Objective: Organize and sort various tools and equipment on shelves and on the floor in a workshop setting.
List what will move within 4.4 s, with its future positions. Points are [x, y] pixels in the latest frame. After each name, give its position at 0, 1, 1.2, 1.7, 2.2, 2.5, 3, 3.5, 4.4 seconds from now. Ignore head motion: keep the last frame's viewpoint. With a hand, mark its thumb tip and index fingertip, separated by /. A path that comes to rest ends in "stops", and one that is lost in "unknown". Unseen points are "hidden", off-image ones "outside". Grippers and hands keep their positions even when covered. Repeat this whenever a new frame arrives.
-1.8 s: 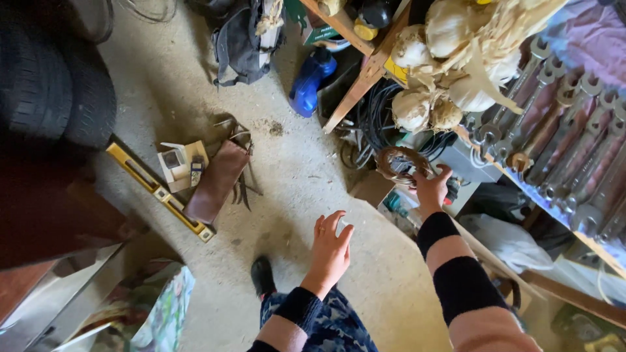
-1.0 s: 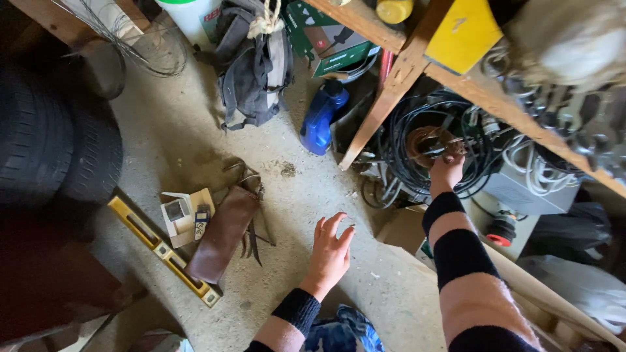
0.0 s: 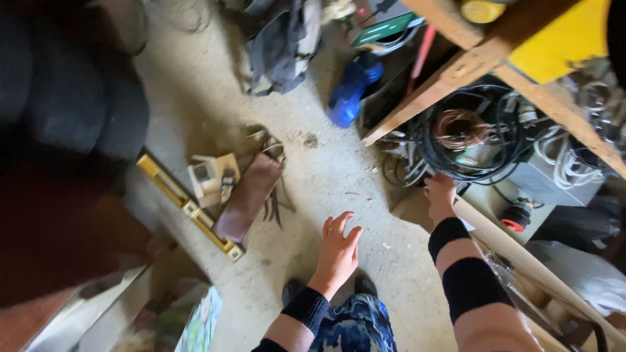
brown leather pouch: [248, 198] [248, 198] [248, 198] [248, 198] [248, 198] [248, 198] [236, 186] [225, 193] hidden
left hand: [353, 241]/[359, 231] [258, 300]/[260, 292] [233, 295]/[237, 289] [219, 251]/[220, 244] [239, 220]/[232, 209] [243, 218]/[239, 209] [246, 222]/[243, 214] [215, 224]/[205, 212] outside
right hand: [424, 180]/[430, 177] [304, 257]/[308, 254] [291, 251]/[295, 248] [273, 217]/[277, 216] [272, 187]/[278, 185] [272, 181]/[285, 177] [261, 176]/[267, 175] [234, 206]/[243, 189] outside

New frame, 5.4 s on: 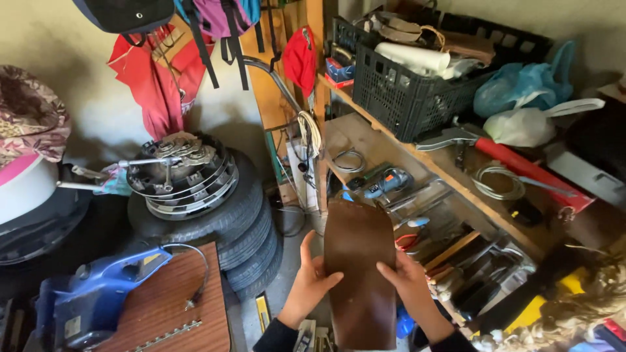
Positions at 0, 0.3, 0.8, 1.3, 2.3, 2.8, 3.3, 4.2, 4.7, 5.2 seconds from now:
brown leather pouch: [360, 274] [351, 242] [330, 204] [347, 182] [447, 38] [450, 1] [444, 29] outside stops
left hand: [340, 274]/[314, 232] [329, 244]/[328, 215] [317, 214]/[318, 178] [348, 177]/[345, 165] [360, 133]/[357, 126] [360, 137]/[359, 133] [355, 155]/[355, 152] [352, 163]/[357, 169] [343, 183]/[360, 189] [308, 235]/[317, 213]
right hand: [378, 266]/[378, 249] [373, 221]/[388, 190] [352, 215]/[359, 186] [382, 182]/[386, 171] [448, 71]/[453, 68] [454, 19]/[456, 16] [451, 56]/[453, 53] [427, 66]/[434, 66] [358, 172]/[356, 162] [306, 238]/[308, 212]

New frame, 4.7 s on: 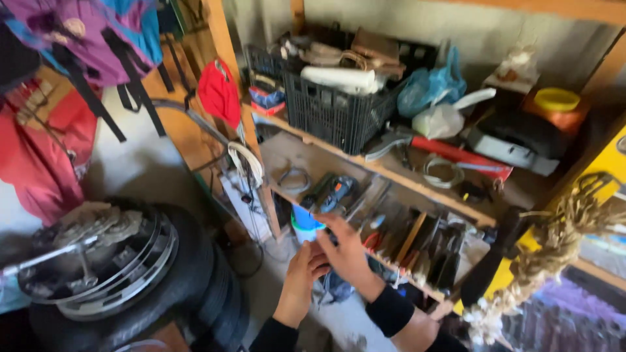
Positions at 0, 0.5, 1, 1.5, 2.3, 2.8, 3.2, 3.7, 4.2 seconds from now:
left hand: [306, 245]/[325, 246] [279, 323]/[285, 290] outside/[314, 350] outside outside outside outside outside outside
right hand: [321, 234]/[316, 221] [279, 334]/[274, 296] [334, 349]/[327, 334] outside outside outside outside outside outside

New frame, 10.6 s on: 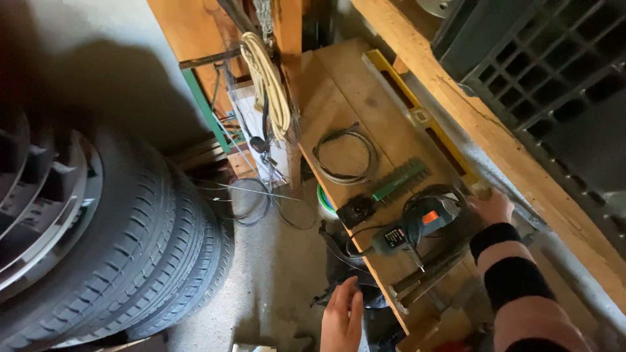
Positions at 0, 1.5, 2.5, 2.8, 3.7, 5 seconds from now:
left hand: [357, 292]/[358, 278] outside outside outside outside outside
right hand: [464, 196]/[485, 197] outside outside outside outside outside

